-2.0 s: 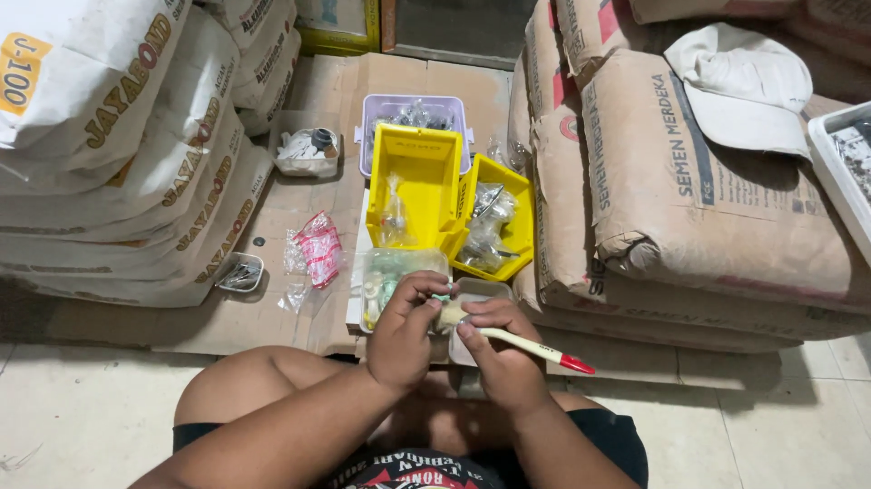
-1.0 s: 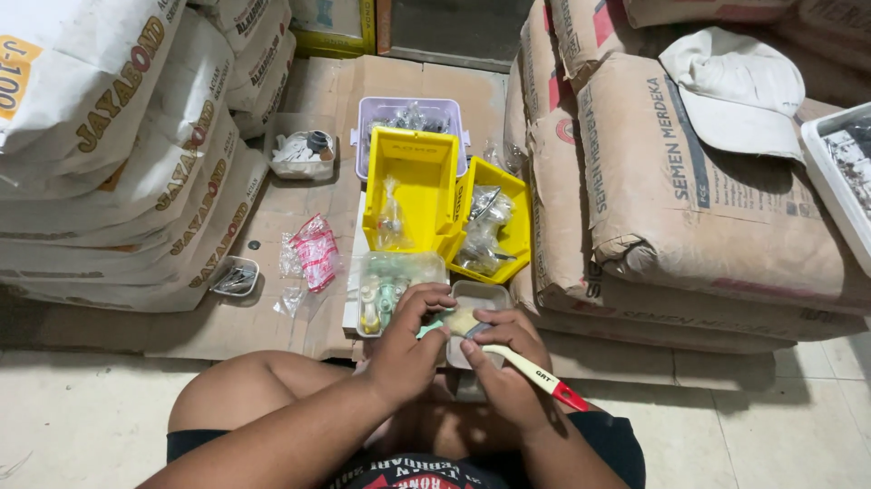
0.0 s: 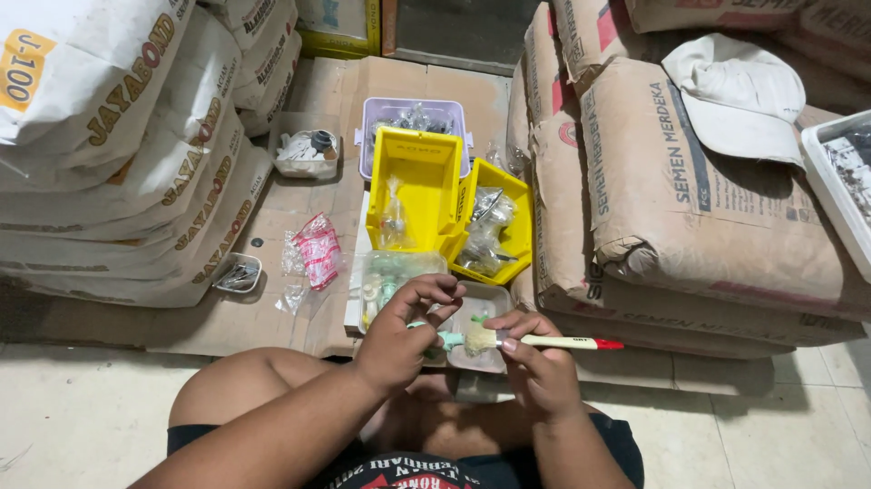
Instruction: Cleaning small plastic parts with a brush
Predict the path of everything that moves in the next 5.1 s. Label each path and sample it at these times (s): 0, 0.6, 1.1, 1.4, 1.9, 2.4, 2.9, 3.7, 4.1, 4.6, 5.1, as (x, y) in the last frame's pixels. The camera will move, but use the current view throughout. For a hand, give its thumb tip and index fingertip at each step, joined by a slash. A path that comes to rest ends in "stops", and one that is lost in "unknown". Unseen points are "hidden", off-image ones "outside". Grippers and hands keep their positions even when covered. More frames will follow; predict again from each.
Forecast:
cream paintbrush with red tip: (542, 341) (542, 339) (537, 341) (537, 339) (547, 347) (527, 347) (535, 341) (525, 350) (538, 351) (538, 351) (540, 361)
mint green plastic faucet: (438, 336) (442, 338) (439, 337) (438, 337) (440, 335) (445, 337) (456, 329) (446, 340) stops
left hand: (430, 336)/(446, 306) (433, 345)/(448, 315) (431, 341)/(450, 321) (434, 342)/(454, 324) (435, 340)/(455, 325) (428, 341)/(439, 309) (435, 326)/(458, 305) (480, 356)/(480, 298) (482, 370)/(468, 314) (482, 388)/(462, 331) (456, 361)/(470, 337)
right hand: (506, 344)/(512, 340) (499, 333)/(502, 334) (496, 339)/(498, 338) (492, 338)/(498, 336) (504, 345)/(507, 340) (479, 351)/(485, 342) (500, 340)/(499, 339) (483, 338)/(485, 334) (495, 346)/(496, 341) (483, 347)/(494, 341) (481, 365)/(488, 355)

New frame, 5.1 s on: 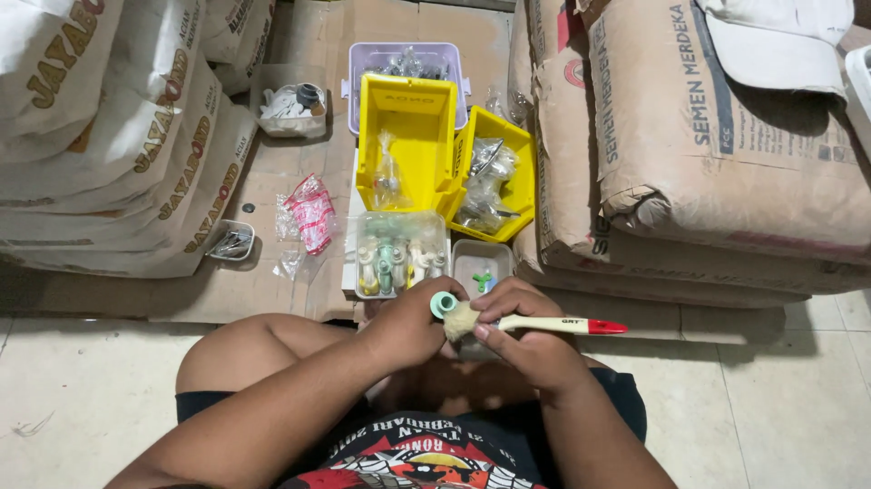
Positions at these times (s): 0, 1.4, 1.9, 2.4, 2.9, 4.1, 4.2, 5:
cream paintbrush with red tip: (535, 323) (537, 327) (532, 309) (535, 300) (525, 321) (532, 311) (528, 309) (532, 316)
mint green plastic faucet: (442, 304) (438, 306) (437, 306) (436, 291) (436, 287) (445, 285) stops
left hand: (449, 324)/(465, 300) (432, 321)/(443, 312) (432, 318)/(434, 312) (430, 305)/(434, 297) (427, 301)/(434, 288) stops
right hand: (473, 329)/(481, 319) (478, 318)/(482, 317) (477, 297)/(487, 292) (476, 285)/(487, 276) (467, 299)/(477, 290) (474, 284)/(486, 278) (475, 279)/(486, 274) (473, 290)/(483, 281)

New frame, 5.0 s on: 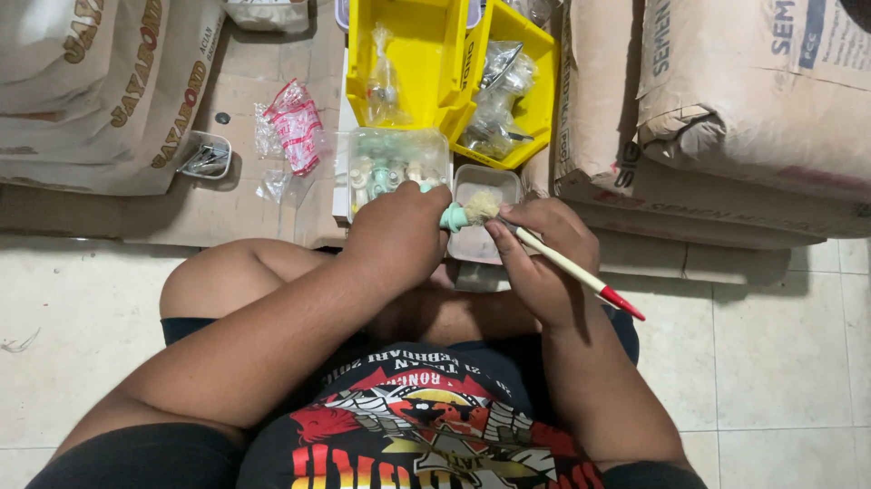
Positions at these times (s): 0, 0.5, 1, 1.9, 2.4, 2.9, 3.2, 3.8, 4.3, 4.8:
cream paintbrush with red tip: (551, 254) (548, 263) (549, 259) (559, 252) (559, 254) (559, 256) (550, 255) (539, 250) (531, 236) (539, 239)
mint green plastic faucet: (450, 213) (448, 215) (451, 215) (450, 223) (447, 238) (444, 240) (444, 250) (440, 255) (432, 244) (433, 241)
left hand: (435, 232)/(439, 210) (436, 232)/(440, 207) (436, 233)/(438, 210) (436, 237)/(445, 215) (437, 250)/(446, 228) (438, 251)/(441, 235) (438, 262)/(458, 216) (435, 269)/(441, 236) (434, 254)/(433, 224) (426, 251)/(427, 223)
right hand: (485, 222)/(498, 212) (485, 229)/(495, 223) (484, 222)/(496, 219) (495, 231)/(507, 225) (498, 239)/(507, 232) (496, 252)/(503, 244) (489, 248)/(497, 238) (477, 249)/(485, 237) (480, 234)/(484, 226) (478, 237)/(485, 227)

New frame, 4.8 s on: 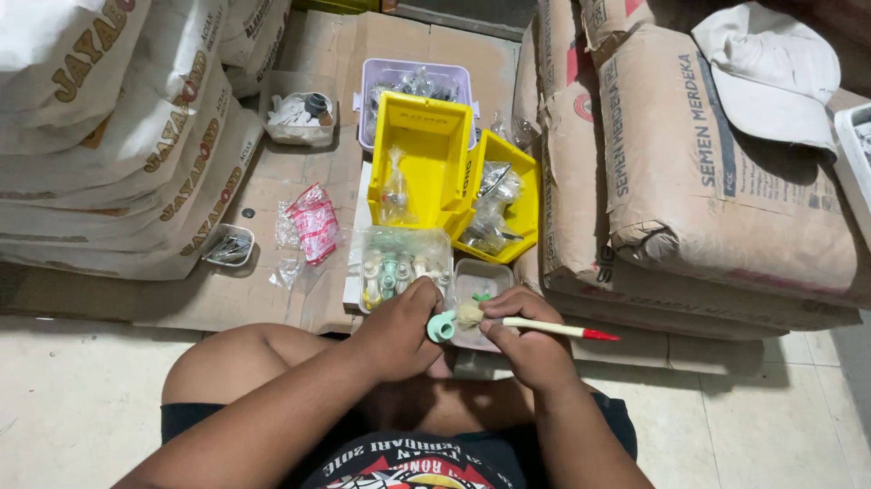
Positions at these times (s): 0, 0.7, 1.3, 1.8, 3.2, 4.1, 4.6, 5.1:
cream paintbrush with red tip: (535, 325) (531, 321) (551, 345) (552, 326) (543, 326) (503, 382) (491, 384) (507, 367)
mint green plastic faucet: (441, 326) (442, 319) (448, 318) (453, 326) (458, 332) (430, 333) (420, 330) (432, 307)
left hand: (434, 335)/(436, 310) (431, 327)/(441, 312) (439, 316)/(456, 302) (440, 329)/(462, 308) (442, 336)/(452, 325) (441, 351)/(437, 329) (427, 343)/(429, 326) (439, 318)/(435, 304)
right hand: (481, 323)/(487, 314) (483, 316)/(487, 308) (488, 334)/(495, 326) (495, 327)/(500, 317) (491, 332)/(496, 324) (478, 371)/(472, 345) (455, 375)/(454, 349) (460, 367)/(474, 321)

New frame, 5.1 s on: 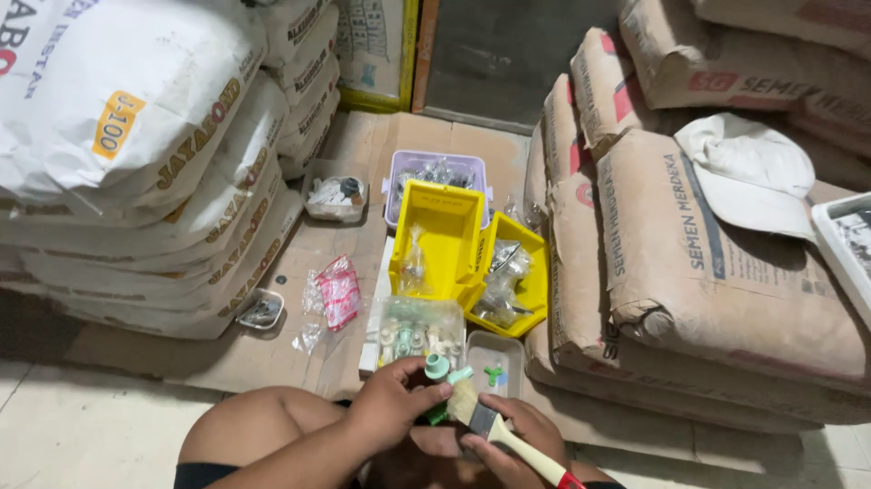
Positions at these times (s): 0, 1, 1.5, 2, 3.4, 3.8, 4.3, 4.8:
cream paintbrush with red tip: (514, 443) (523, 446) (505, 470) (496, 474) (496, 469) (504, 454) (501, 447) (492, 456)
mint green plastic faucet: (442, 376) (453, 369) (447, 381) (441, 385) (448, 383) (450, 398) (455, 395) (454, 392)
left hand: (449, 387)/(446, 374) (453, 375)/(441, 383) (443, 370)/(450, 368) (436, 374)/(440, 386) (440, 365)/(462, 377) (448, 372)/(458, 417) (451, 360)/(476, 400) (436, 357)/(475, 398)
right hand: (467, 440)/(483, 393) (473, 435)/(480, 401) (454, 452)/(463, 425) (454, 456)/(460, 430) (464, 448)/(470, 423) (477, 439)/(485, 413) (476, 438)/(489, 410) (463, 443)/(474, 416)

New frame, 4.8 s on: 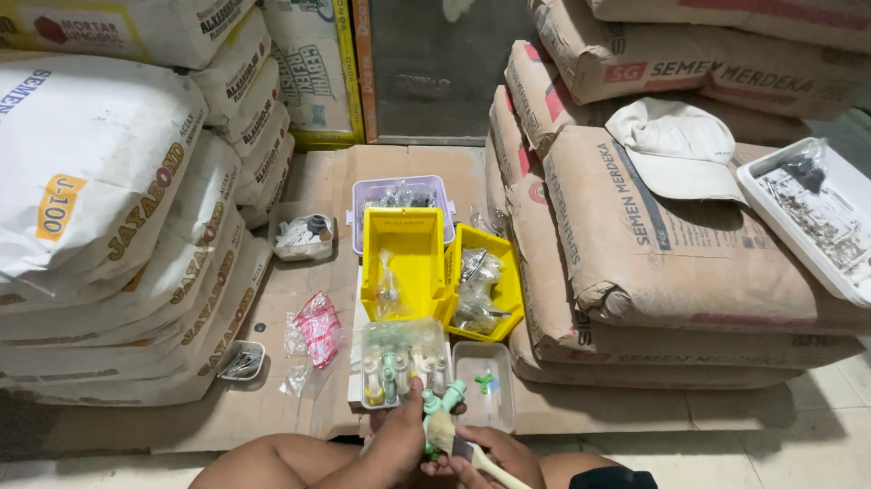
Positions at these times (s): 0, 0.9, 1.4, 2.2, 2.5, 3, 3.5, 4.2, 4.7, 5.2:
cream paintbrush with red tip: (486, 465) (504, 465) (482, 477) (492, 465) (487, 471) (465, 485) (478, 465) (486, 461) (478, 475) (483, 470)
mint green plastic faucet: (440, 407) (449, 408) (448, 418) (451, 410) (444, 413) (434, 408) (448, 424) (452, 415) (442, 412) (446, 408)
left hand: (416, 376)/(463, 409) (432, 401)/(458, 420) (427, 397)/(461, 431) (431, 413)/(451, 407) (420, 408)/(445, 415) (410, 407)/(441, 406) (421, 418)/(444, 412) (419, 413)/(441, 412) (423, 413)/(447, 409) (435, 413)/(448, 403)
right hand: (456, 458)/(462, 428) (456, 453)/(463, 434) (451, 469)/(457, 441) (461, 458)/(464, 433) (452, 464)/(455, 435) (436, 473)/(428, 454) (451, 454)/(452, 428) (456, 452)/(453, 425) (444, 467)/(436, 442) (453, 458)/(448, 436)

